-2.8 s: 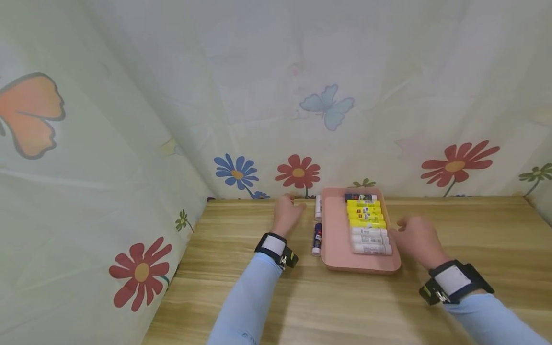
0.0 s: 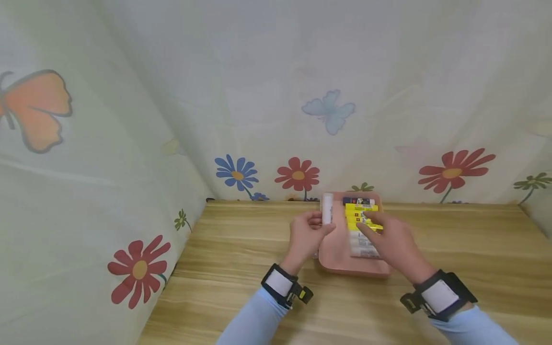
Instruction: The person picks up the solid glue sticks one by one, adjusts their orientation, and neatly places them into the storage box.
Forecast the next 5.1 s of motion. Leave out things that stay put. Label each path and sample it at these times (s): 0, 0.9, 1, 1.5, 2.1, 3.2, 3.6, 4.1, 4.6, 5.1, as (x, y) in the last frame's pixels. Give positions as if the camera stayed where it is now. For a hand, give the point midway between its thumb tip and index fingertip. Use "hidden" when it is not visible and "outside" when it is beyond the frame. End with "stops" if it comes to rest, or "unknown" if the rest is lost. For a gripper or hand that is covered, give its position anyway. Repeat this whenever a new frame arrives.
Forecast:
white glue stick: (327, 210) (350, 220) (352, 218) (365, 220) (363, 250) (365, 259) (365, 259) (370, 260) stops
left hand: (333, 218) (358, 230) (357, 228) (324, 214) (324, 231) (325, 236) (325, 237) (314, 226) (312, 226) (316, 231)
right hand: (364, 218) (352, 225) (355, 223) (367, 224) (364, 255) (367, 260) (368, 261) (382, 244) (393, 240) (392, 243)

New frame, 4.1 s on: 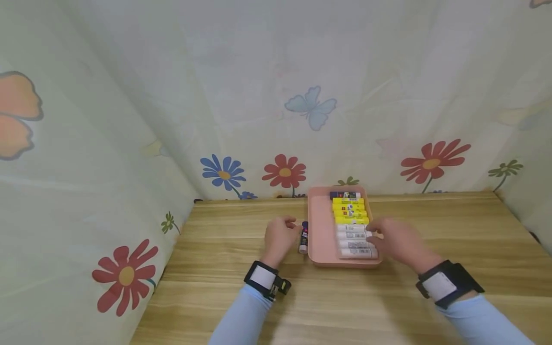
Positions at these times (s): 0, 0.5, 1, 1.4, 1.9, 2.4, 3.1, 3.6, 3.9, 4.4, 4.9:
dark blue glue stick: (304, 237) (304, 237) (303, 236) (293, 235) (297, 224) (323, 227) (341, 223) (350, 226) (354, 235) (352, 250) (352, 254)
left hand: (303, 222) (300, 222) (305, 227) (297, 236) (304, 214) (330, 217) (343, 220) (335, 219) (314, 216) (311, 228) (312, 232)
right hand: (368, 236) (378, 232) (377, 235) (376, 238) (377, 238) (372, 228) (344, 228) (351, 230) (357, 239) (357, 254) (360, 258)

